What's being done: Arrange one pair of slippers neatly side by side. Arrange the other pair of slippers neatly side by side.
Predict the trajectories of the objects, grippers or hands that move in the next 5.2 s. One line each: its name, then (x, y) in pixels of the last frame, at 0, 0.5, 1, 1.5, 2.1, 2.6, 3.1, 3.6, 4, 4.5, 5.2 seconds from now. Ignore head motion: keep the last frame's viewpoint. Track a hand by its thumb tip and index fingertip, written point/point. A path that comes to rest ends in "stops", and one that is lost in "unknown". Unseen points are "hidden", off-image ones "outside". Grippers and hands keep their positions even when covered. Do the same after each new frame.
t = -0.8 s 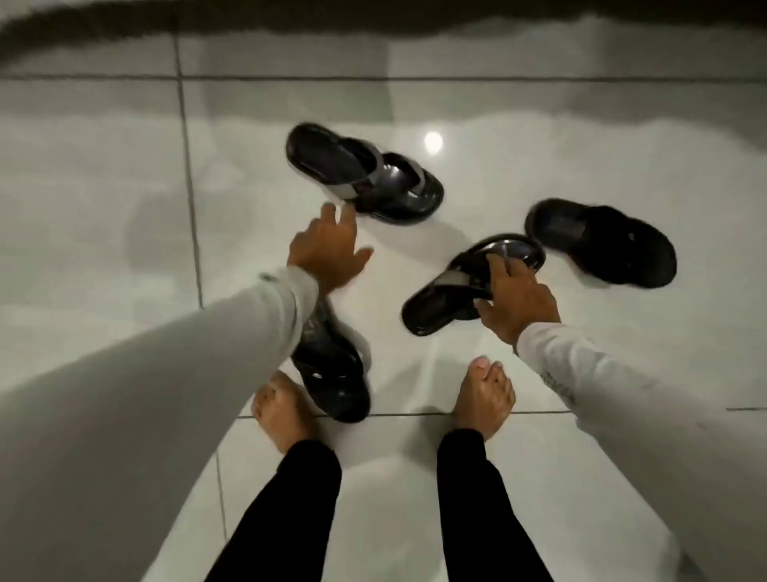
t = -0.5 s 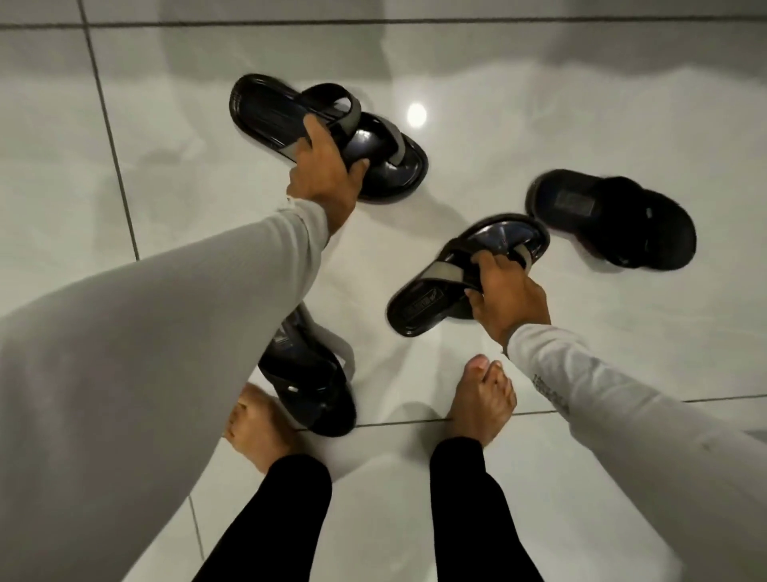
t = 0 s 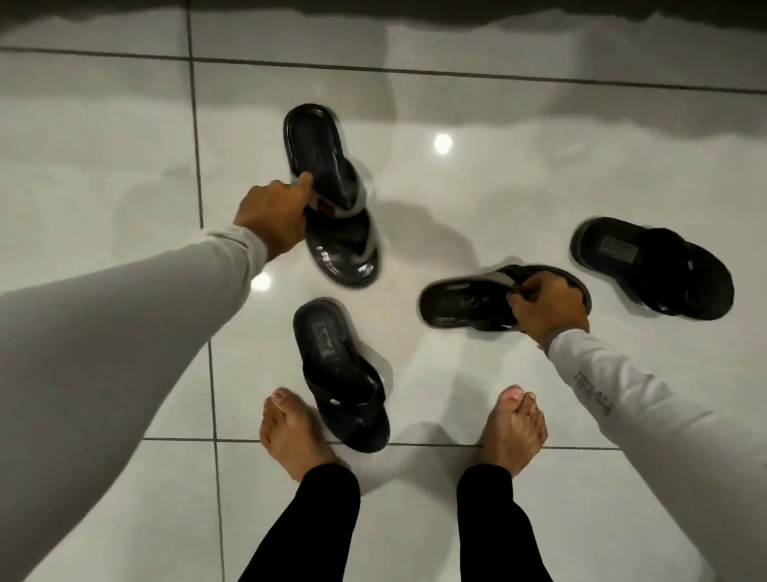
glossy black slipper with grey strap: (332, 196) (274, 217) (331, 235) stops
glossy black slipper with grey strap: (503, 300) (392, 221) (388, 225) (394, 223) stops
matte black flip-flop: (342, 374) (342, 374) (342, 374) (342, 374) (508, 390) (525, 244) (525, 273) (523, 276) (584, 242) (696, 201) (697, 203)
matte black flip-flop: (652, 268) (652, 268) (652, 268) (652, 268) (653, 265) (646, 272) (605, 266) (609, 266) (672, 224) outside outside
left hand: (304, 212)/(302, 187) (282, 266)/(275, 218) (327, 273)/(325, 226) (384, 443)/(355, 418) (552, 406)/(538, 409) (553, 291)/(547, 276) (548, 328)/(554, 310) (544, 330)/(541, 261) (611, 287)/(609, 220) (714, 242)/(730, 177) (536, 286)/(523, 215)
right hand: (509, 296)/(521, 289) (378, 211)/(406, 204) (384, 210)/(404, 223) (571, 306)/(610, 280) (637, 292)/(689, 265) (675, 292)/(704, 268) (600, 295)/(620, 304) (598, 334)/(607, 281) (656, 291)/(676, 236) (759, 266)/outside (670, 311)/(687, 238)

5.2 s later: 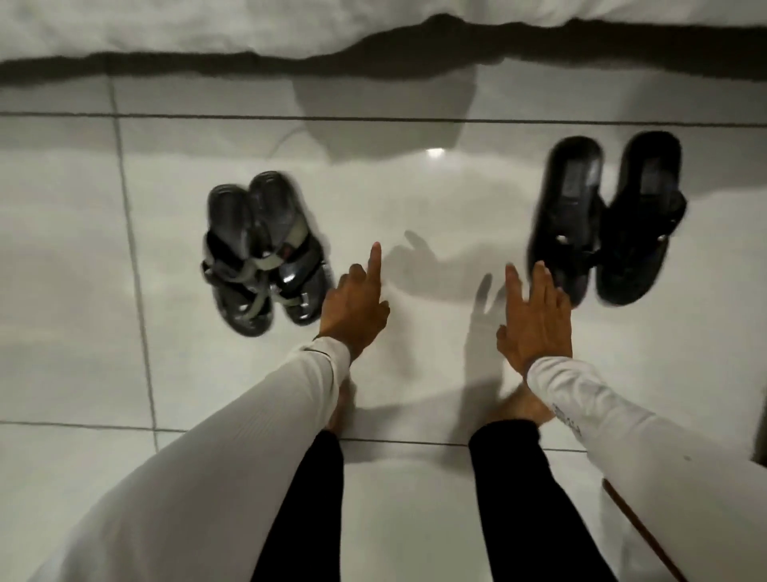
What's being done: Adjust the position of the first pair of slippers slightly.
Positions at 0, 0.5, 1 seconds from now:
glossy black slipper with grey strap: (236, 260) (238, 260) (221, 215)
glossy black slipper with grey strap: (290, 247) (287, 249) (278, 231)
left hand: (386, 304)/(373, 244) (232, 298)/(221, 236) (221, 262)/(202, 190)
right hand: (506, 326)/(516, 262) (302, 277)/(281, 222) (281, 269)/(275, 195)

